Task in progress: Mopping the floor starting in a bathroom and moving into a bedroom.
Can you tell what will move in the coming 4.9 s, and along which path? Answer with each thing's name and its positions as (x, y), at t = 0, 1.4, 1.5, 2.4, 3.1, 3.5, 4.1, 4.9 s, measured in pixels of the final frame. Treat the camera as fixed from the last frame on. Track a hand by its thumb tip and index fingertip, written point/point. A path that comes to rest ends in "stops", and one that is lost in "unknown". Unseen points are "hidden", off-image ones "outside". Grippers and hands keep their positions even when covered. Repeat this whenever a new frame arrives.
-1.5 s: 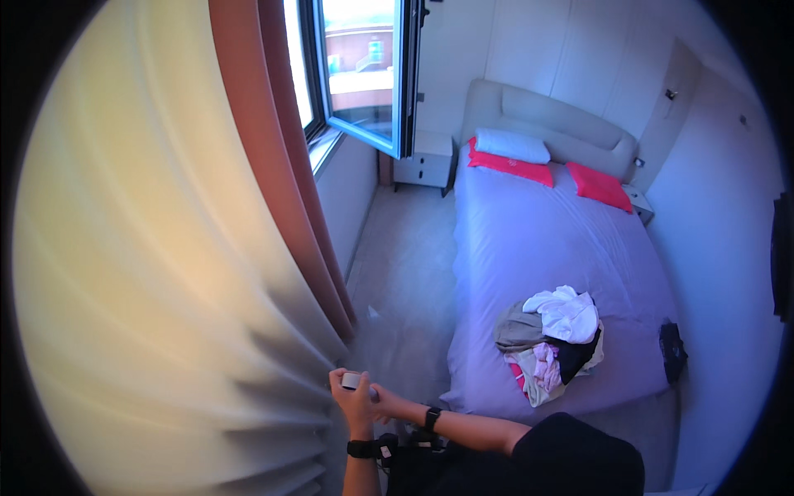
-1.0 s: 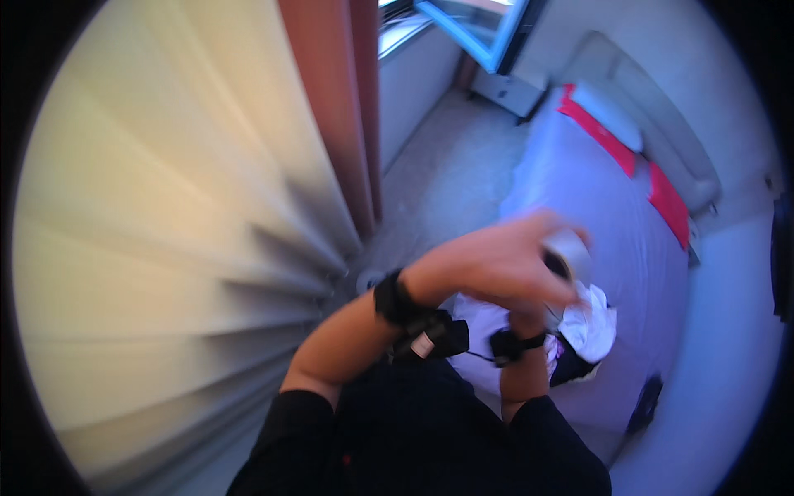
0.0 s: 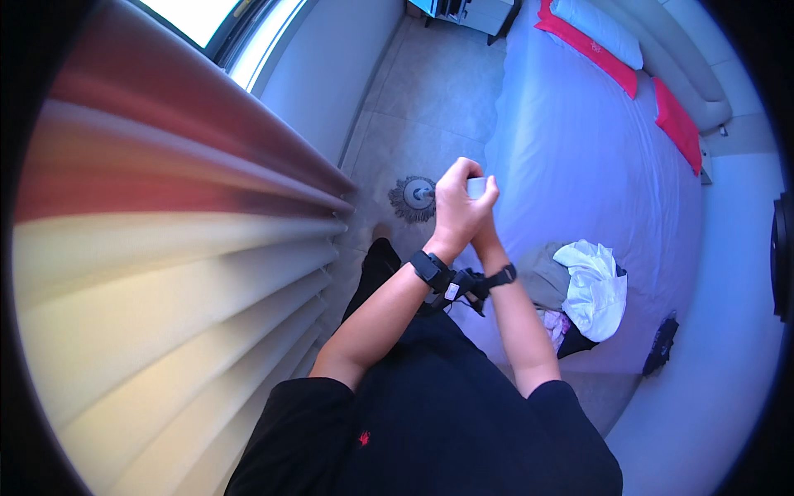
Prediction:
spin mop with metal pole and white handle: (442, 192) (457, 149) (464, 156) (480, 216) (457, 243) (459, 250) (465, 244) (461, 242)
dark-framed window sash: (429, 6) (429, 6) (429, 6) (429, 6) (429, 6) outside hidden outside
left hand: (492, 179)/(478, 177) (525, 170)/(519, 162) (532, 177)/(528, 168) (497, 301)/(506, 304) (491, 90)/(495, 77) (431, 60)/(431, 52) (352, 87)/(352, 78) (285, 87)/(286, 83)
right hand: (461, 198)/(465, 184) (538, 176)/(551, 160) (532, 170)/(546, 153) (520, 300)/(521, 293) (456, 355)/(452, 350) (458, 358)/(453, 354) (481, 352)/(467, 357) (476, 346)/(469, 355)

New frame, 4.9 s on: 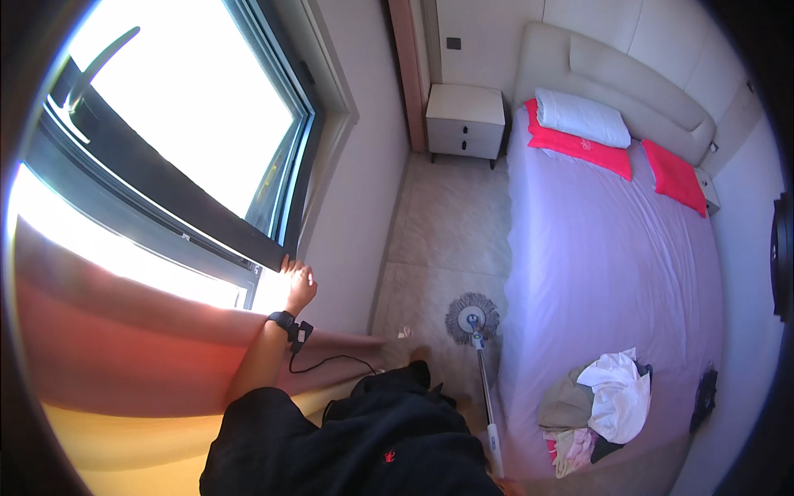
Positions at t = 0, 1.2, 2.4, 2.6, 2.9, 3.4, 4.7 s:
spin mop with metal pole and white handle: (485, 391) (493, 324) (465, 196) (469, 202) (465, 244) (471, 229) (485, 291)
left hand: (309, 278)/(309, 275) (552, 320)/(558, 316) (462, 218)/(466, 217) (467, 228)/(469, 227) (463, 280)/(462, 281) (470, 259)/(468, 259) (483, 324)/(487, 324)
right hand: (505, 477)/(500, 484) (493, 427)/(496, 428) (460, 241)/(460, 246) (465, 251)/(463, 257) (462, 309)/(460, 316) (465, 285)/(463, 291) (479, 372)/(477, 376)

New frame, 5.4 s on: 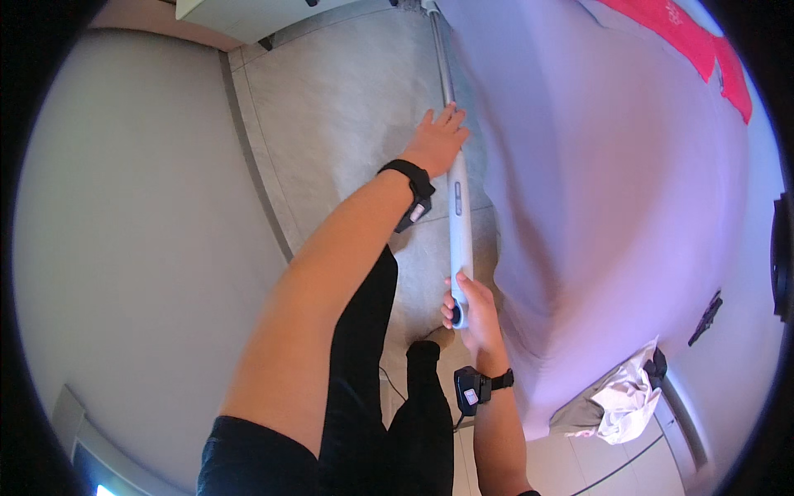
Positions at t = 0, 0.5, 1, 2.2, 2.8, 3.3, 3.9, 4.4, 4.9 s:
spin mop with metal pole and white handle: (448, 93) (504, 275) (489, 411) (469, 316) (492, 405) (441, 285) (434, 312) (487, 418) (413, 338)
left hand: (453, 148)/(462, 132) (500, 318)/(514, 303) (504, 458)/(504, 455) (466, 362)/(486, 354) (505, 468)/(503, 468) (468, 352)/(468, 351) (468, 362)/(470, 359) (506, 476)/(509, 474) (455, 399)/(457, 397)
right hand: (464, 279)/(453, 290) (511, 417)/(502, 421) outside (492, 432)/(484, 431) outside (483, 417)/(469, 417) (483, 414)/(473, 411) outside (475, 446)/(474, 433)

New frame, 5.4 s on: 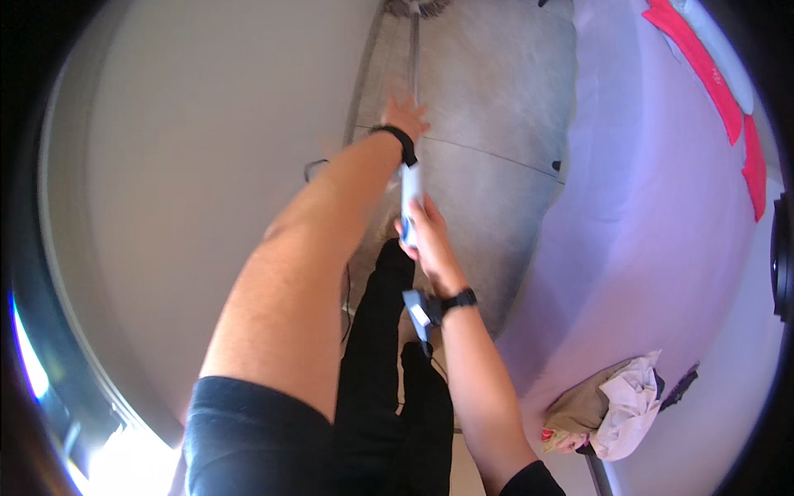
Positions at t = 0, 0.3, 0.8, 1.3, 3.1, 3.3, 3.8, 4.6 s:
spin mop with metal pole and white handle: (413, 84) (416, 240) (401, 355) (432, 352) (491, 321) (505, 340) (464, 448) (477, 299)
left hand: (409, 153)/(429, 130) (419, 299)/(432, 281) (418, 428)/(426, 426) (430, 387)/(433, 384) (487, 311)/(496, 308) (478, 371)/(491, 367) (448, 481)/(449, 479) (469, 350)/(476, 342)
right hand: (418, 204)/(412, 198) (440, 385)/(439, 364) (439, 491)/(440, 479) (479, 479)/(478, 469) (443, 412)/(441, 406) (448, 456)/(446, 452) outside (459, 428)/(454, 430)

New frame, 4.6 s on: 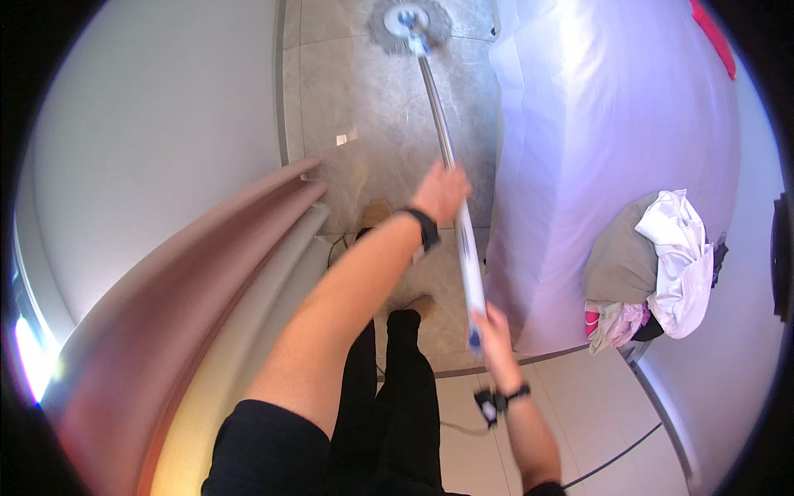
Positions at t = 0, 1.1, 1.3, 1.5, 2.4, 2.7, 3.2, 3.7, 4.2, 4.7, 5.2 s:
spin mop with metal pole and white handle: (443, 134) (489, 381) (478, 371) (449, 307) (463, 270) (519, 350) (443, 303) (464, 325) (542, 354) (439, 353) (457, 367)
left hand: (456, 205)/(462, 195) (506, 459)/(509, 457) (494, 451)/(497, 448) (472, 403)/(475, 401) (497, 318)/(498, 316) (561, 399)/(563, 397) (502, 354)/(503, 352) (514, 353)/(514, 352) (587, 385)/(587, 384) (499, 364)/(498, 363) (499, 358)/(499, 356)
right hand: (475, 313)/(470, 320) (533, 486)/(526, 483) (526, 484)/(521, 480) (498, 439)/(491, 441) (528, 384)/(524, 376) (600, 439)/(597, 437) (552, 401)/(553, 399) (555, 399)/(556, 393) (631, 409)/(629, 408) (552, 396)/(554, 395) (559, 405)/(559, 398)

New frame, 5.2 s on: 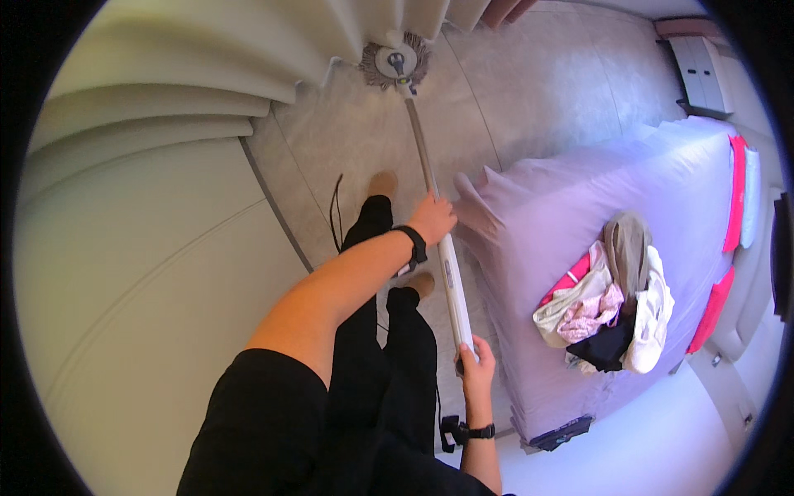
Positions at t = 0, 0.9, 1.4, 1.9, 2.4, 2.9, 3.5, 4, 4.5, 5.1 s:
spin mop with metal pole and white handle: (427, 167) (443, 298) (352, 179) (457, 326) (473, 363) (387, 228) (354, 254) (456, 376) (411, 286) (359, 232)
left hand: (446, 228)/(448, 226) (466, 377)/(466, 375) (366, 223)/(376, 205) (480, 390)/(482, 386) (492, 433)/(497, 426) (429, 292)/(437, 283) (381, 292)/(389, 270) (485, 432)/(497, 415) (361, 341)/(355, 332) (350, 327)/(336, 282)
right hand: (466, 346)/(468, 340) (502, 447)/(495, 452) (394, 317)/(395, 319) (501, 439)/(496, 441) (518, 479)/(512, 477) (470, 368)/(462, 369) (411, 366)/(411, 362) (501, 469)/(496, 471) (465, 393)/(461, 396) (419, 318)/(415, 324)

